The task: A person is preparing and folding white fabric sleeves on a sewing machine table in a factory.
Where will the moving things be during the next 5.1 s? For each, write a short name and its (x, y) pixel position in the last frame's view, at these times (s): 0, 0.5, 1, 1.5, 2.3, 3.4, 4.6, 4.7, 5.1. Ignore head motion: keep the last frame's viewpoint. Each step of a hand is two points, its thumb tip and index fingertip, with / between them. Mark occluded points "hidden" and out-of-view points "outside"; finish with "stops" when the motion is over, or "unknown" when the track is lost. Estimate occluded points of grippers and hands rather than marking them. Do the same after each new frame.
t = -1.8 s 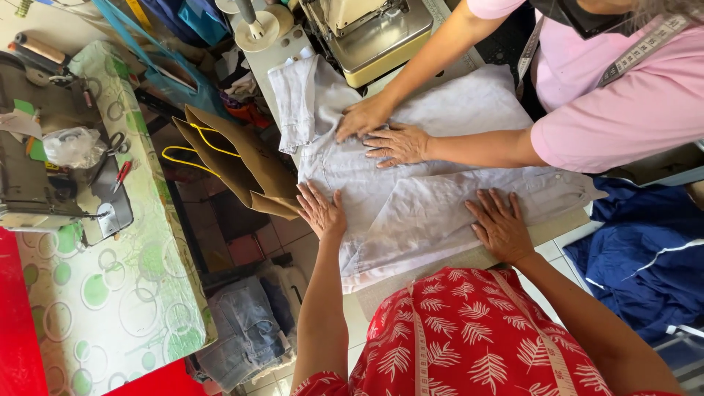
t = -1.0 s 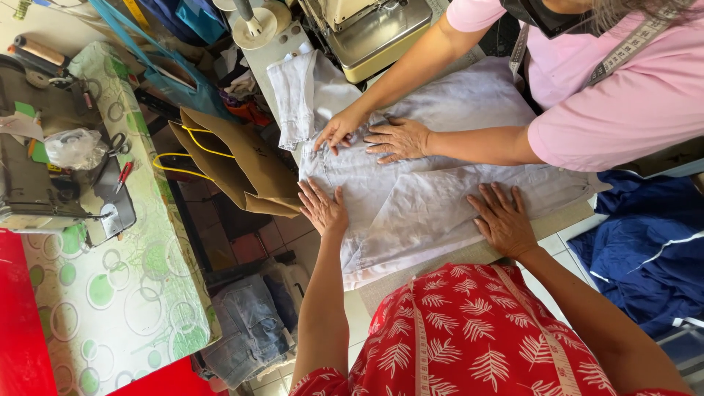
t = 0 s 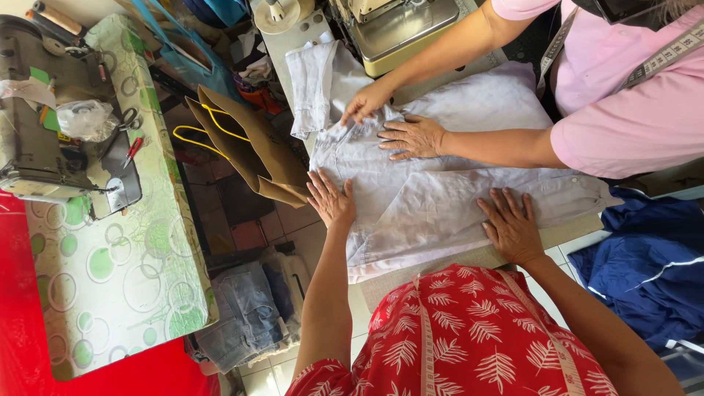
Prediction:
pale grey long-sleeved shirt: (435, 176) (435, 176) (435, 176) (435, 176) (435, 176) (435, 176) (435, 176) (435, 176) (426, 153)
right hand: (483, 223)/(476, 199) (483, 223)/(476, 199) (483, 223)/(477, 198) (484, 222)/(477, 198) (484, 222)/(479, 199) (481, 217)/(474, 198) (490, 135)/(477, 133) (486, 201)/(479, 184) (484, 216)/(479, 197)

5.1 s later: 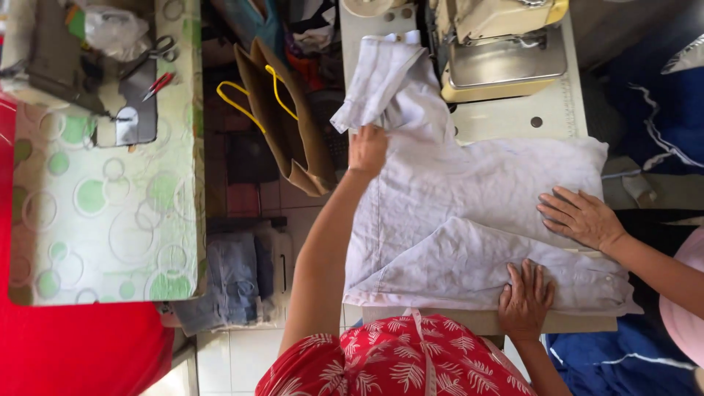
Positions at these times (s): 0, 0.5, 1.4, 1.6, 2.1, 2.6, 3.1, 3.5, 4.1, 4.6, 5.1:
pale grey long-sleeved shirt: (468, 198) (469, 207) (488, 190) (477, 207) (492, 203) (481, 202) (461, 208) (461, 210) (460, 216) (468, 213) (466, 209)
left hand: (388, 140)/(385, 132) (393, 119)/(385, 83) (356, 109)/(351, 112) (394, 214)/(389, 211) (353, 161)/(353, 148) (331, 155)/(333, 148) (372, 153)/(375, 148) (373, 168)/(375, 151) (384, 158)/(373, 145) (384, 148)/(382, 138) (382, 139)/(386, 137)
right hand: (509, 285)/(511, 265) (508, 288)/(510, 267) (507, 283)/(509, 260) (507, 280)/(510, 258) (510, 281)/(511, 258) (511, 278)/(508, 262) (479, 180)/(486, 157) (534, 176)/(545, 154) (559, 167)/(558, 147) (598, 166)/(581, 170) (604, 171)/(599, 172)

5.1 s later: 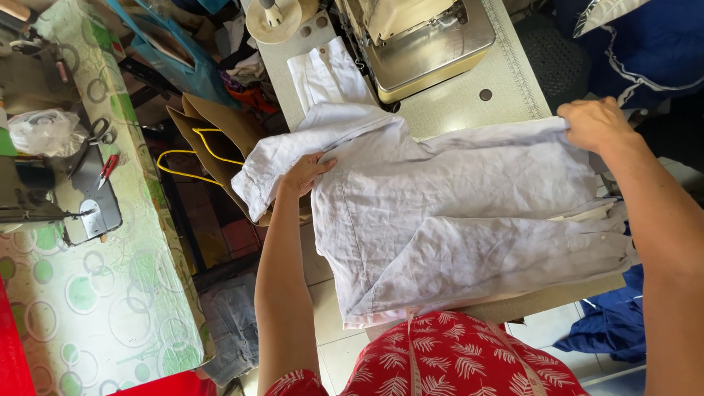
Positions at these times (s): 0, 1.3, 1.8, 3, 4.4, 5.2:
pale grey long-sleeved shirt: (445, 204) (442, 204) (444, 204) (445, 268) (457, 290) (513, 261)
white shirt: (330, 77) (328, 78) (328, 77) (475, 215) (495, 234) (453, 228)
left hand: (336, 162)/(341, 157) (340, 159)/(341, 156) (341, 162)/(341, 154) (355, 285)/(353, 290) (423, 282)/(418, 265) (388, 303)/(402, 289)
right hand: (576, 128)/(571, 129) (550, 138)/(550, 126) (550, 137)/(549, 125) (594, 235)/(581, 219) (516, 265)/(485, 251) (537, 328)/(516, 311)

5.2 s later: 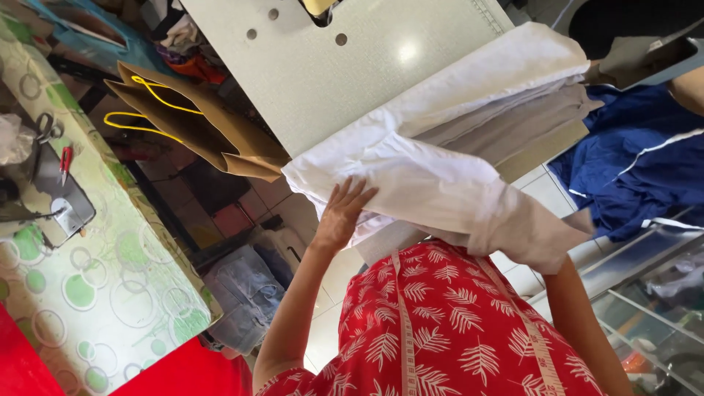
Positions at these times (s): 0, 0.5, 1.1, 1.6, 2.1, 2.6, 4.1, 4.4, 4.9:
pale grey long-sleeved shirt: (484, 143) (478, 145) (478, 143) (477, 149) (475, 152) (475, 157) (460, 170) (465, 164) (465, 160)
white shirt: (412, 116) (413, 121) (418, 115) (416, 121) (414, 123) (419, 122) (414, 131) stops
left hand: (370, 210)/(380, 192) (418, 232)/(422, 213) (455, 258)/(494, 225) (450, 247)/(456, 239) (414, 212)/(415, 206) (363, 241)/(364, 236) (417, 259)/(425, 261) (435, 260)/(461, 259) (443, 255)/(461, 248)
right hand: (518, 196)/(497, 189) (544, 253)/(528, 239) (513, 271)/(506, 253) (502, 300)/(494, 278) (507, 253)/(498, 237) (414, 167)/(416, 160) (454, 260)/(457, 249) (449, 247)/(449, 228) (465, 255)/(466, 229)

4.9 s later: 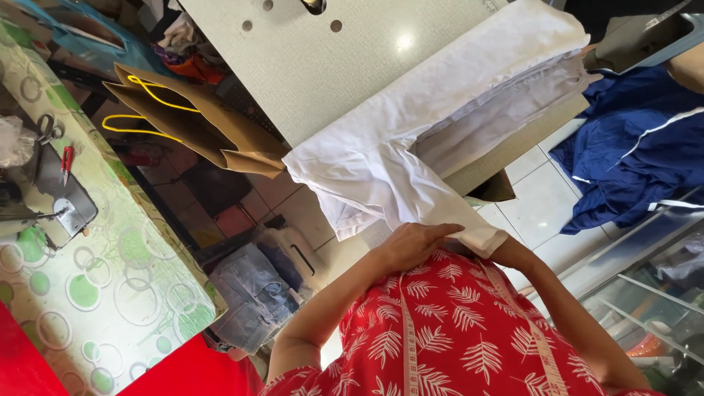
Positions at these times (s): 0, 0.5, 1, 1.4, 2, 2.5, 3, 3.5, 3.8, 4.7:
pale grey long-sleeved shirt: (462, 141) (460, 142) (471, 146) (461, 158) (448, 174) (452, 170) (436, 175) (438, 169) (458, 175) (428, 155)
white shirt: (407, 116) (407, 120) (420, 111) (418, 104) (419, 106) (419, 106) (419, 106) (419, 106) (419, 106) (443, 63)
left hand: (443, 235)/(462, 228) (451, 243)/(466, 236) (411, 111)/(409, 97) (399, 165)/(379, 126) (437, 218)/(432, 219) (428, 202)/(428, 202) (363, 199)/(364, 197) (370, 218)/(379, 219) (368, 224)/(374, 222) (417, 110)/(401, 107)
right hand: (466, 238)/(466, 214) (464, 256)/(467, 230) (519, 120)/(518, 103) (525, 165)/(542, 140) (451, 231)/(454, 216) (488, 200)/(496, 187) (493, 156)/(488, 145) (474, 219)/(472, 213) (510, 149)/(502, 140) (447, 122)/(454, 123)

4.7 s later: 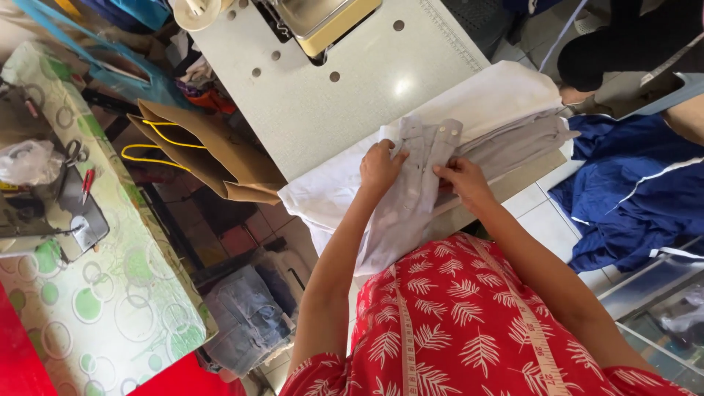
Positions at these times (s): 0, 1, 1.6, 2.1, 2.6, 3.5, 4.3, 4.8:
pale grey long-sleeved shirt: (412, 192) (396, 194) (409, 187) (436, 181) (455, 176) (465, 168) (470, 169) (444, 178)
white shirt: (424, 113) (459, 103) stops
left hand: (404, 151)/(390, 147) (393, 139)/(386, 137) (404, 149)/(390, 143) (447, 141)/(457, 110) (453, 179)/(450, 146) (453, 138)/(458, 138) (472, 155)/(474, 153) (425, 182)/(416, 173)
right hand: (429, 164)/(438, 164) (420, 140)/(426, 146) (435, 160)/(441, 147) (474, 178)/(485, 166) (495, 151)/(484, 133) (490, 156)/(490, 152) (477, 142)/(483, 140) (472, 149)/(483, 142)

